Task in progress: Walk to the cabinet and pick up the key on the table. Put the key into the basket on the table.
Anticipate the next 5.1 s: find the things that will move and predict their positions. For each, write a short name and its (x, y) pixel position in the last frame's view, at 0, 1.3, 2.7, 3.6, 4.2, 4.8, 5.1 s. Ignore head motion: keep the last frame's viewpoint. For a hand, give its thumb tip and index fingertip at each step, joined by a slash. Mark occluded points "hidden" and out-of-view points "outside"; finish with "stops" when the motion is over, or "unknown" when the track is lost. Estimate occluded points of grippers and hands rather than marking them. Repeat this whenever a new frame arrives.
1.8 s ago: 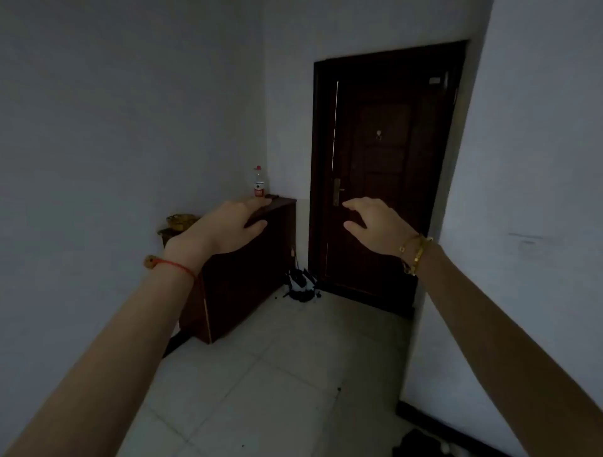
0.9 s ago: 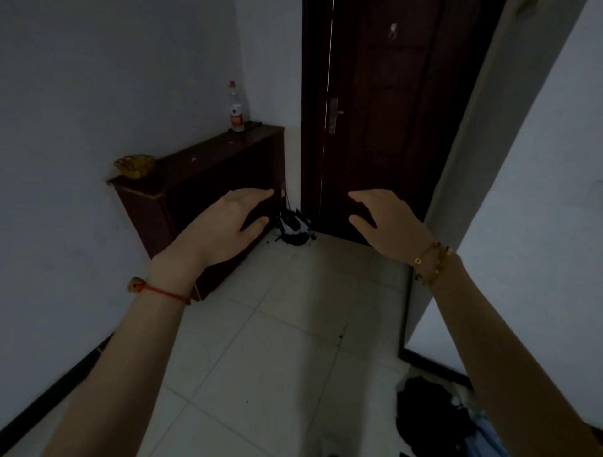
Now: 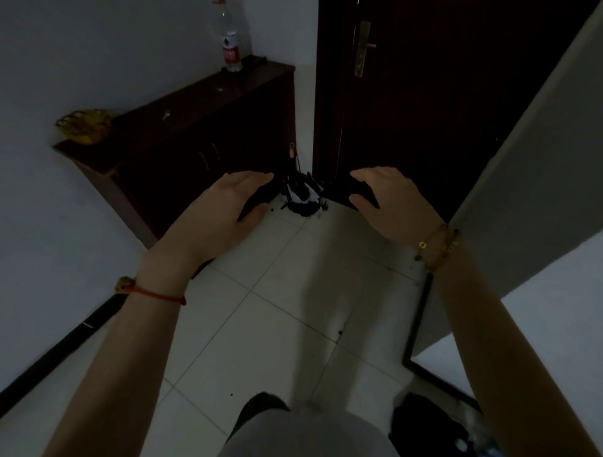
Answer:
brass key: (222, 90) (222, 90) (222, 90) (222, 90) (220, 89) (215, 80) (213, 78)
left hand: (265, 206)/(269, 171) (252, 102)/(252, 90) (244, 76)/(238, 69) (215, 80)/(213, 81) stops
right hand: (353, 193)/(353, 171) (296, 97)/(297, 91) (267, 64)/(263, 63) (224, 70)/(222, 72) (217, 84)/(219, 84) (210, 72)/(212, 71) (209, 71)/(210, 70)

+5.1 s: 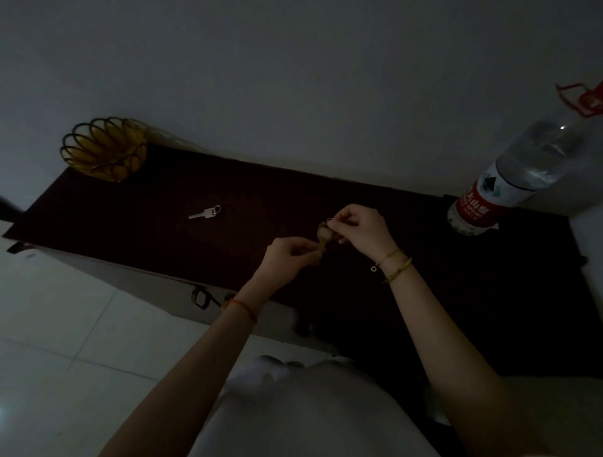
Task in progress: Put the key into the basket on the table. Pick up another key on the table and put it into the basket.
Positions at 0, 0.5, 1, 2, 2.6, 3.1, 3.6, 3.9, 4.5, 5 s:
brass key: (323, 237) (262, 227) (153, 209) (74, 141) (103, 148) (110, 159) stops
left hand: (318, 255)/(320, 251) (262, 248)/(261, 242) (148, 227)/(152, 222) (58, 151)/(62, 147) (80, 145)/(83, 145) (76, 143)/(79, 143) (58, 148)/(65, 146) (73, 164)/(82, 159) (135, 188)/(142, 180) (185, 213)/(189, 205)
right hand: (328, 221)/(333, 223) (261, 210)/(264, 210) (145, 191)/(148, 192) (62, 122)/(68, 124) (96, 135)/(104, 139) (109, 142)/(114, 146) (103, 129)/(106, 126) (131, 153)/(133, 148) (194, 182)/(195, 174) (222, 199)/(224, 195)

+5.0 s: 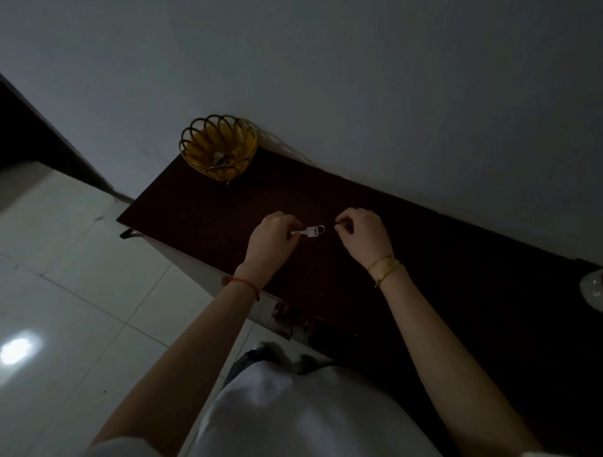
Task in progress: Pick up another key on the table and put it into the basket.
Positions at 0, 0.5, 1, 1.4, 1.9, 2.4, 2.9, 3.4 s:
silver key with small ring: (310, 232) (311, 232) (310, 227) (305, 219) (267, 200) (215, 169) (206, 138) (225, 150)
left hand: (296, 232)/(299, 223) (294, 230)/(297, 224) (296, 234)/(298, 229) (300, 240)/(299, 232) (265, 220)/(264, 213) (207, 184)/(206, 177) (189, 148)/(191, 142) (205, 140)/(206, 135)
right hand: (338, 225)/(338, 220) (320, 226)/(327, 233) (316, 216)/(322, 219) (307, 205)/(312, 207) (265, 181)/(273, 183) (207, 152)/(216, 156) (196, 120)/(202, 123) (221, 135)/(225, 137)

